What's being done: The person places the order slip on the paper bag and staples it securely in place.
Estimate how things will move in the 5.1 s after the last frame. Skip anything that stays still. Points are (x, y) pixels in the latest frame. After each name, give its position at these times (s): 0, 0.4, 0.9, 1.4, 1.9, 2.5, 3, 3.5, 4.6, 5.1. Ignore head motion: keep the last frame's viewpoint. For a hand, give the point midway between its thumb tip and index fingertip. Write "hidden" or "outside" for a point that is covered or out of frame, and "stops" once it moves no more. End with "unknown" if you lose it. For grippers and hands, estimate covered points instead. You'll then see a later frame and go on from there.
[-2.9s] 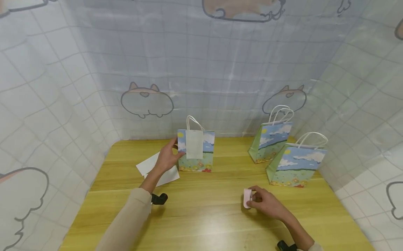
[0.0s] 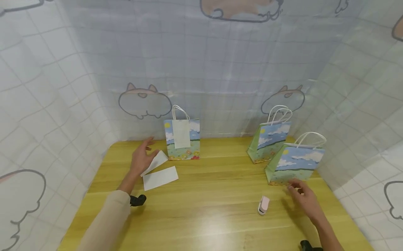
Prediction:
landscape-print paper bag: (296, 165) (296, 165) (296, 165) (295, 164) (292, 163) (286, 163) (278, 163) (267, 164) (242, 165) (232, 165)
white paper order slip: (161, 178) (161, 178) (161, 178) (162, 179) (162, 179) (162, 184) (160, 188) (162, 188) (191, 186) (200, 183)
left hand: (149, 144) (145, 155) (161, 171) (167, 174) (168, 174) (169, 177) (166, 179) (165, 174) (187, 173) (194, 174)
right hand: (284, 185) (306, 182) (311, 168) (302, 161) (298, 160) (294, 161) (286, 159) (275, 160) (250, 164) (239, 164)

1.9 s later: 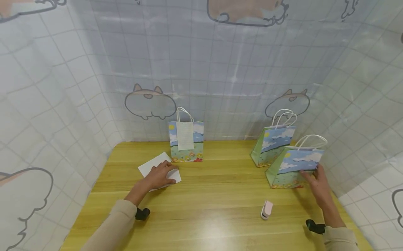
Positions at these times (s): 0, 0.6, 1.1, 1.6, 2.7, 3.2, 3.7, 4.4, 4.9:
landscape-print paper bag: (296, 167) (290, 167) (282, 167) (270, 167) (245, 168) (235, 168) (227, 169) (214, 174) (210, 175)
white paper order slip: (165, 180) (164, 185) (163, 188) (164, 189) (194, 187) (203, 184) (211, 182) (212, 174) (208, 171)
left hand: (171, 176) (172, 179) (169, 180) (168, 175) (189, 175) (197, 176) (203, 174) (202, 164) (198, 160)
right hand: (302, 165) (298, 165) (290, 163) (278, 164) (253, 167) (242, 167) (233, 167) (221, 171) (218, 172)

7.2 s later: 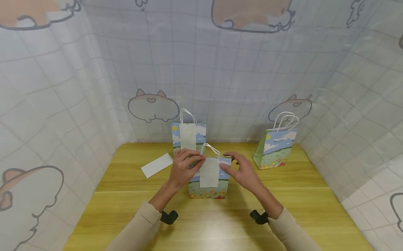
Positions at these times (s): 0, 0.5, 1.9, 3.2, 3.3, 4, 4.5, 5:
right hand: (217, 162) (212, 161) (212, 160) (226, 165) (229, 167) (253, 191) (263, 208) (262, 210)

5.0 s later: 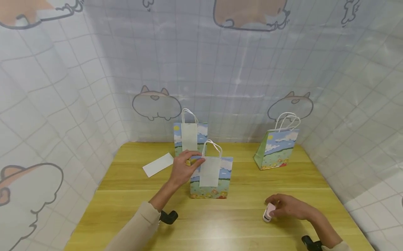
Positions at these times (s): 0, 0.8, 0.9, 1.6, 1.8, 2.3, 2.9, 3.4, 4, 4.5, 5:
small pink stapler: (269, 212) (269, 213) (269, 212) (268, 212) (268, 212) (265, 207) (250, 180) (245, 159) (232, 142) (217, 142) (212, 146)
right hand: (264, 210) (263, 213) (263, 213) (262, 213) (262, 213) (259, 208) (243, 182) (236, 160) (224, 142) (210, 142) (204, 147)

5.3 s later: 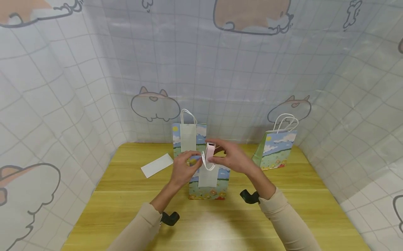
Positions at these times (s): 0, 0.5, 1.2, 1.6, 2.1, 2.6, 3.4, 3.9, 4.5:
left hand: (196, 158) (197, 158) (197, 159) (197, 159) (203, 161) stops

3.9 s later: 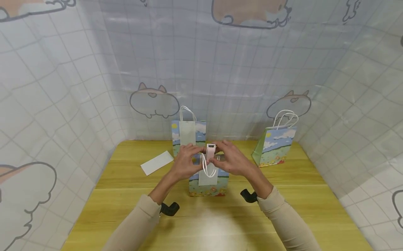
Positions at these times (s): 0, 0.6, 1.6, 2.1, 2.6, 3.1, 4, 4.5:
small pink stapler: (210, 152) (211, 153) (212, 154) (214, 152) (223, 147) (244, 150) (257, 189) (264, 200)
landscape-print paper bag: (209, 176) (210, 178) (210, 179) (210, 178) (210, 178) (210, 177) (217, 166) (222, 162)
white paper order slip: (208, 171) (209, 172) (209, 173) (209, 173) (209, 172) (209, 171) (216, 160) (220, 156)
left hand: (204, 159) (204, 159) (203, 160) (200, 158) (190, 170) (187, 175) (194, 165) (199, 161)
right hand: (203, 154) (204, 155) (204, 155) (206, 153) (216, 148) (237, 152) (252, 189) (259, 198)

